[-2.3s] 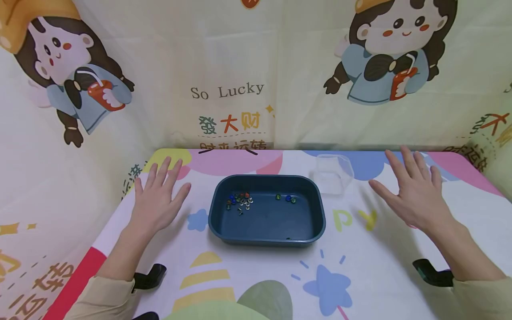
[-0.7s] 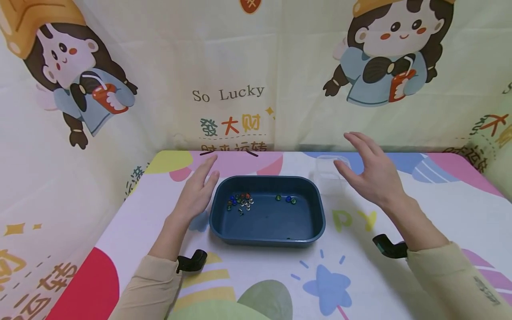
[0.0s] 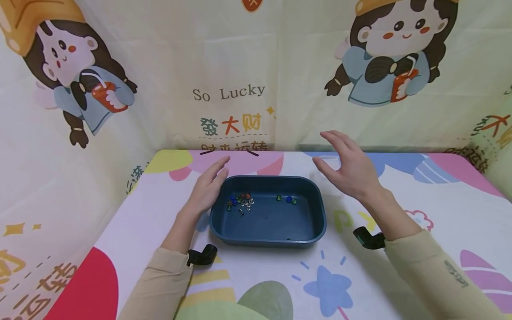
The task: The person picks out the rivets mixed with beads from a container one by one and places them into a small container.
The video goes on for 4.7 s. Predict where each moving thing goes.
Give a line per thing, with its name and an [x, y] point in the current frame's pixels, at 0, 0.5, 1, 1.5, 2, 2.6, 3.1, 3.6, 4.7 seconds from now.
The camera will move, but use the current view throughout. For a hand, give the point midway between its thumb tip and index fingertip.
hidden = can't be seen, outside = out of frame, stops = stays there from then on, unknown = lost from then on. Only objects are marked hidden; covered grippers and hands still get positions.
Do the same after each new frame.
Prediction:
left hand: [227, 162] [229, 166] [230, 171] [230, 175] stops
right hand: [320, 147] [307, 146] [294, 141] [287, 138] [286, 129] [268, 138] [247, 156] [243, 168] [237, 197]

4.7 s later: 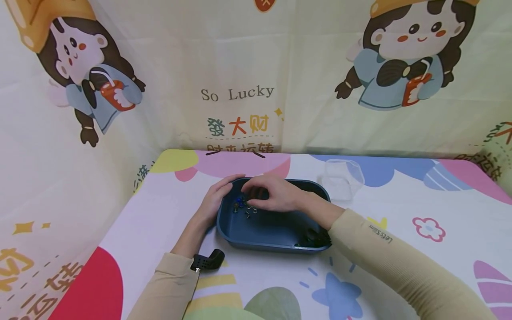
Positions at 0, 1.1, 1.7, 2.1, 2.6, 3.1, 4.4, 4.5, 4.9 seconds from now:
small silver rivet: hidden hidden hidden hidden hidden [253, 206] [260, 180] [262, 176] [265, 166]
right hand: [245, 199] [252, 217] [253, 215] [253, 214] [254, 214] [252, 207] [260, 182] [262, 178] [265, 168]

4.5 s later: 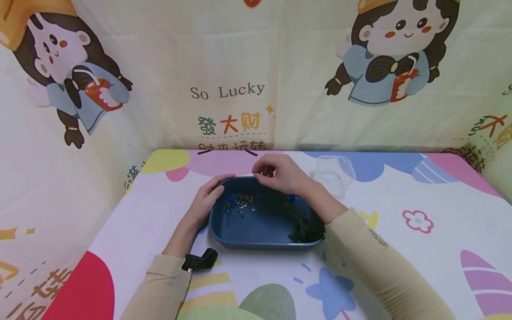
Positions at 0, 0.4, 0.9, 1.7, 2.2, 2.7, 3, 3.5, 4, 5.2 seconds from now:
small silver rivet: [254, 174] [257, 164] [273, 156] [313, 158] [325, 163] [326, 166] [327, 170] [327, 177] [327, 184] [327, 184]
right hand: [254, 176] [257, 166] [274, 159] [316, 159] [328, 164] [329, 167] [328, 164] [319, 160] [306, 153] [274, 155]

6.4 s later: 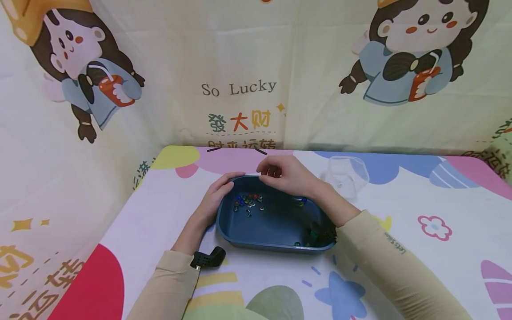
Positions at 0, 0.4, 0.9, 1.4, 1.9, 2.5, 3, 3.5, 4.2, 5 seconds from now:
small silver rivet: [262, 209] [262, 209] [262, 209] [262, 209] hidden hidden [260, 207] [259, 202] [263, 182] [276, 165]
right hand: [259, 177] [258, 183] [255, 193] [253, 202] [254, 208] [259, 212] [259, 211] [259, 205] [263, 185] [275, 166]

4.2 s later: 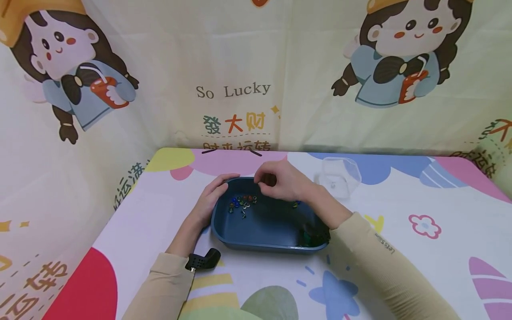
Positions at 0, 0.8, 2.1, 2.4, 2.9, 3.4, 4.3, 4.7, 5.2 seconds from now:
small silver rivet: [258, 183] [270, 165] [333, 159] [348, 160] [347, 168] [342, 184] stops
right hand: [257, 185] [269, 167] [334, 161] [350, 162] [349, 169] [346, 165] [308, 148] [291, 149] [277, 156]

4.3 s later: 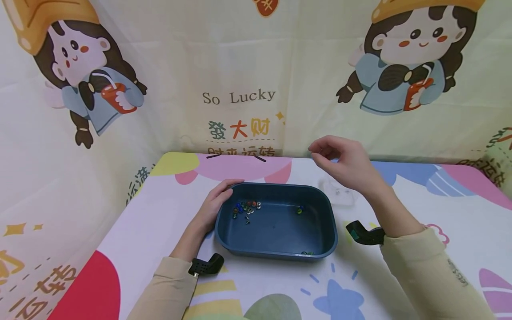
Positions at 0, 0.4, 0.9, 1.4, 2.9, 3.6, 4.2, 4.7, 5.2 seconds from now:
right hand: [312, 154] [296, 155] [281, 161] [271, 168] [249, 199] [243, 214] [243, 224] [246, 224] [245, 228]

